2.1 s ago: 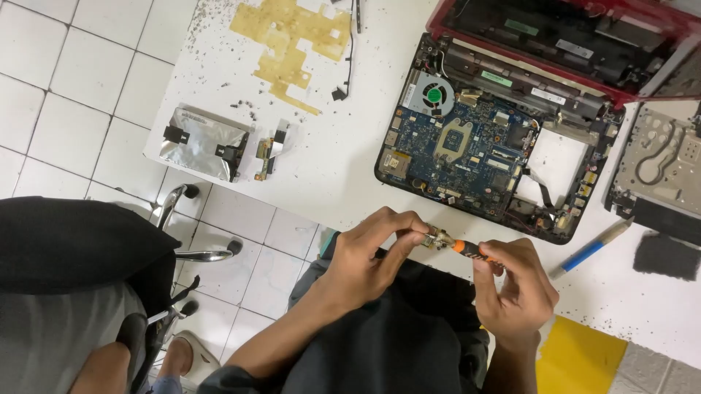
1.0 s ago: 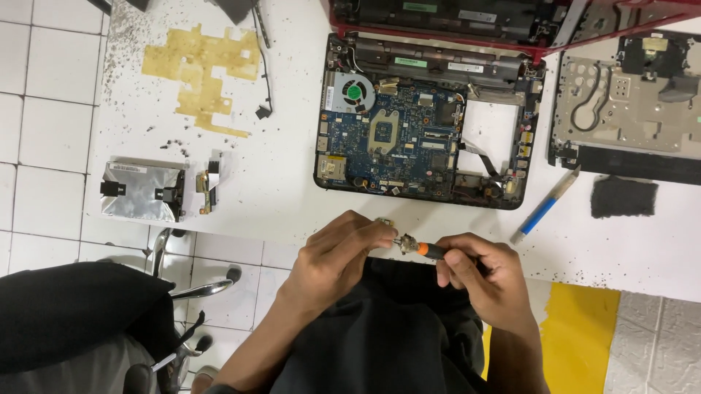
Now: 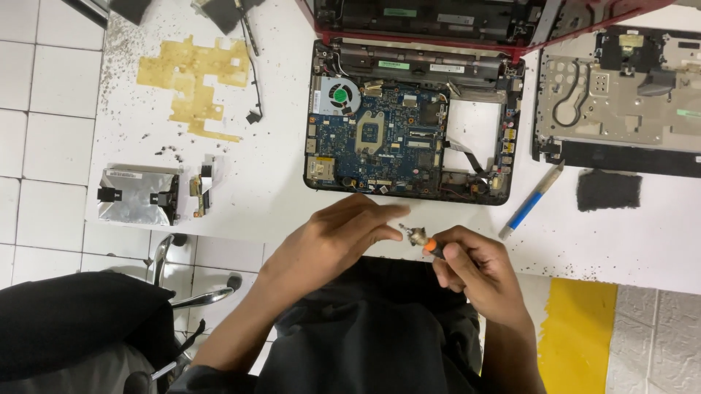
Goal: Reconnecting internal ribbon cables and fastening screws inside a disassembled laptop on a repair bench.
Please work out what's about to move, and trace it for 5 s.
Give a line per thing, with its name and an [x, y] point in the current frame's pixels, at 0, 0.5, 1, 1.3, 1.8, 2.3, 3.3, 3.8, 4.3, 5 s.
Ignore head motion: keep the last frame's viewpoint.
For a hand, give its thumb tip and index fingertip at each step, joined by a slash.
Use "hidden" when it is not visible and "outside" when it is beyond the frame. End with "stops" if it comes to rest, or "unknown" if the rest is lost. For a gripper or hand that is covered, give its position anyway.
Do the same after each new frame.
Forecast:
orange and black screwdriver: [440, 251] [537, 216] [522, 115] [497, 96] [491, 92] [480, 93] [518, 105] [439, 187] [379, 204] [386, 202]
black cable with silver connector: [453, 89] [453, 89] [447, 86] [447, 87] [447, 88] [447, 88] [434, 93] hidden hidden hidden
left hand: [398, 243]/[404, 208] [419, 139]/[428, 123] [433, 108]/[434, 97] [438, 114]/[432, 108] [436, 113]/[434, 114] [437, 113]/[435, 114] [429, 105]/[435, 110] [343, 189]/[353, 180] [137, 175]/[140, 170] [135, 164]/[140, 155]
right hand: [448, 248]/[425, 250] [530, 216]/[546, 206] [529, 110]/[525, 110] [494, 93]/[496, 93] [486, 87]/[487, 93] [472, 92]/[471, 90] [517, 101]/[517, 97] [445, 192]/[447, 175] [389, 207]/[385, 197] [393, 204]/[391, 195]

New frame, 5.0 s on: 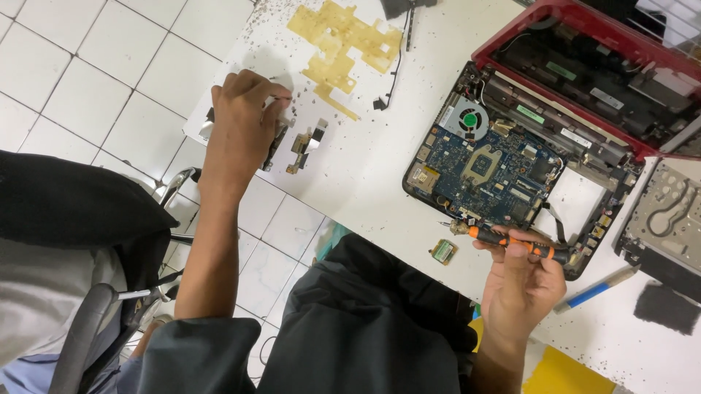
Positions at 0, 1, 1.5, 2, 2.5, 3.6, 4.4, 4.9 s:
orange and black screwdriver: [506, 240] [518, 246] [526, 251] [599, 331] [623, 353] [697, 230] [677, 196] [686, 201]
left hand: [277, 103]/[288, 97] [284, 98]/[291, 106] [312, 97]/[313, 99] [515, 224]/[515, 230] [560, 259]/[565, 266] [527, 175]/[571, 183] [572, 186]/[565, 168] [563, 170]/[584, 176]
right hand: [515, 245]/[512, 235] [529, 252]/[526, 240] [538, 258]/[537, 246] [616, 348]/[631, 344] [631, 374]/[654, 368] [698, 227]/outside [678, 191]/[683, 192] [689, 199]/[691, 201]

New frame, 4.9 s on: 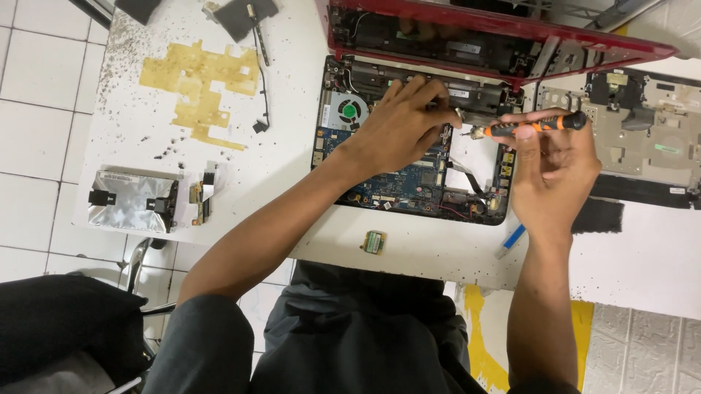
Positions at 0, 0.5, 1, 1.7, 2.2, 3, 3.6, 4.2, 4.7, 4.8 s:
orange and black screwdriver: [524, 126] [521, 124] [527, 128] [513, 120] [495, 118] [484, 119] [483, 121] [463, 127] stops
left hand: [437, 127]/[456, 126] [444, 140]/[443, 128] [449, 140]/[445, 120] [434, 133]/[434, 132] [435, 132]/[429, 135] [434, 144]/[432, 143] [437, 139]/[438, 140] stops
right hand: [524, 124]/[528, 123] [517, 123]/[524, 117] [525, 125]/[530, 120] [507, 120]/[518, 118] [487, 116]/[501, 129] [470, 114]/[491, 109] [470, 126]/[493, 111] [501, 126]/[473, 106] [465, 122]/[506, 161] [491, 133]/[471, 104]

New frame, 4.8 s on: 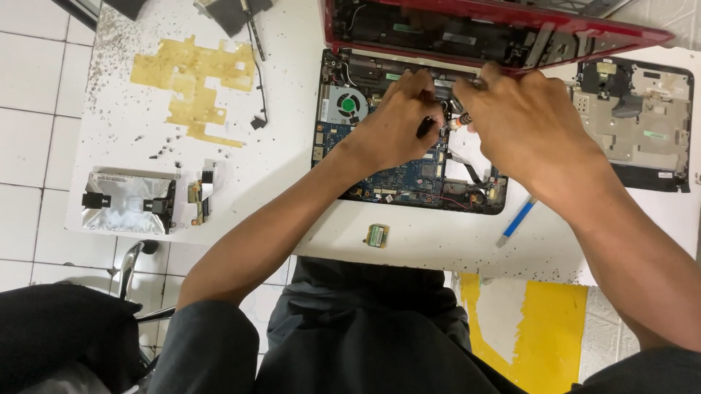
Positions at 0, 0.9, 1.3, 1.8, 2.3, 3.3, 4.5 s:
orange and black screwdriver: [464, 117] [460, 118] [460, 119] hidden hidden hidden [526, 169]
left hand: [436, 126]/[437, 131] [434, 124]/[433, 130] [435, 124]/[434, 130] [436, 124]/[435, 128] [437, 124]/[435, 129] [436, 122]/[435, 129] [456, 129]/[454, 122]
right hand: [493, 120]/[472, 91] [494, 123]/[480, 110] [510, 121]/[485, 128] [458, 117]/[495, 129] [460, 126]/[494, 126] [458, 112]/[490, 118] [533, 164]/[531, 161]

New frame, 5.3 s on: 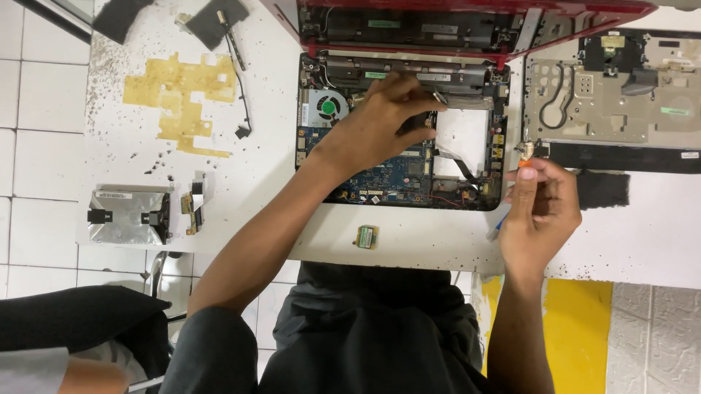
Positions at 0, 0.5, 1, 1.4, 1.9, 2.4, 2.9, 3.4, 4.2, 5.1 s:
orange and black screwdriver: [526, 175] [567, 198] [562, 219] [551, 208] [551, 218] stops
small green wireless card: [366, 236] [366, 236] [366, 236] [366, 236] [366, 236] [366, 240] [366, 240] [371, 254] [433, 203] [460, 120]
black cable with silver connector: [439, 97] [438, 99] [485, 90] [443, 97] [443, 94] [444, 96] [445, 97] [441, 96] [434, 97] hidden
left hand: [433, 137]/[443, 109] [413, 115]/[423, 109] [435, 96]/[457, 97] [403, 97]/[424, 114] [407, 91]/[426, 98] [428, 111]/[421, 115] [408, 113]/[428, 97] [414, 101]/[423, 103] [420, 102]/[423, 96] [444, 116]/[444, 118]
right hand: [529, 167]/[531, 164] [554, 190]/[568, 180] [554, 217]/[570, 201] [498, 205]/[510, 200] [353, 257]/[362, 222] [353, 267]/[364, 229] [355, 270]/[366, 232] [355, 271]/[371, 248] [430, 221]/[444, 200] [448, 136]/[462, 106]

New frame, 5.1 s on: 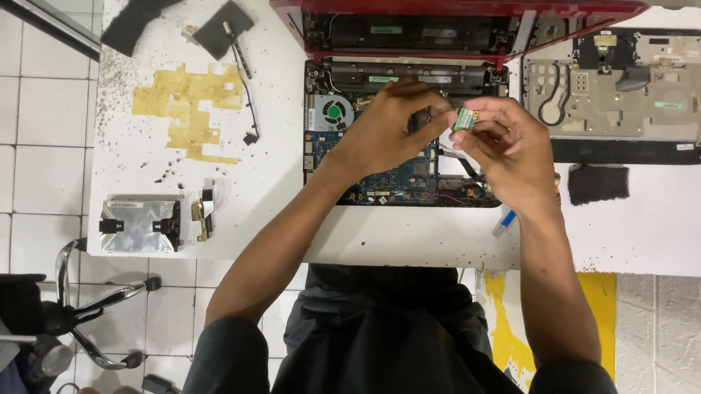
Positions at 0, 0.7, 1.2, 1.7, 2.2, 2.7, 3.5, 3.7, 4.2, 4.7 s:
small green wireless card: [464, 119] [469, 118] [451, 124] [455, 127] [449, 126] [427, 121] [424, 121] [423, 122] [422, 126] hidden
left hand: [453, 114]/[452, 116] [437, 120]/[442, 109] [420, 112]/[438, 115] [445, 126]/[447, 116] [441, 111]/[440, 113] [425, 100]/[420, 104] [422, 101]/[415, 111] [419, 102]/[413, 113] [424, 120]/[427, 119] [425, 119]/[430, 121]
right hand: [456, 134]/[469, 104] [477, 128]/[471, 108] [460, 129]/[456, 118] [470, 136]/[462, 123] [465, 132]/[460, 121] [432, 122]/[432, 115] [431, 125]/[434, 115] [433, 127]/[433, 118] [438, 139]/[426, 125] [490, 136]/[482, 126]

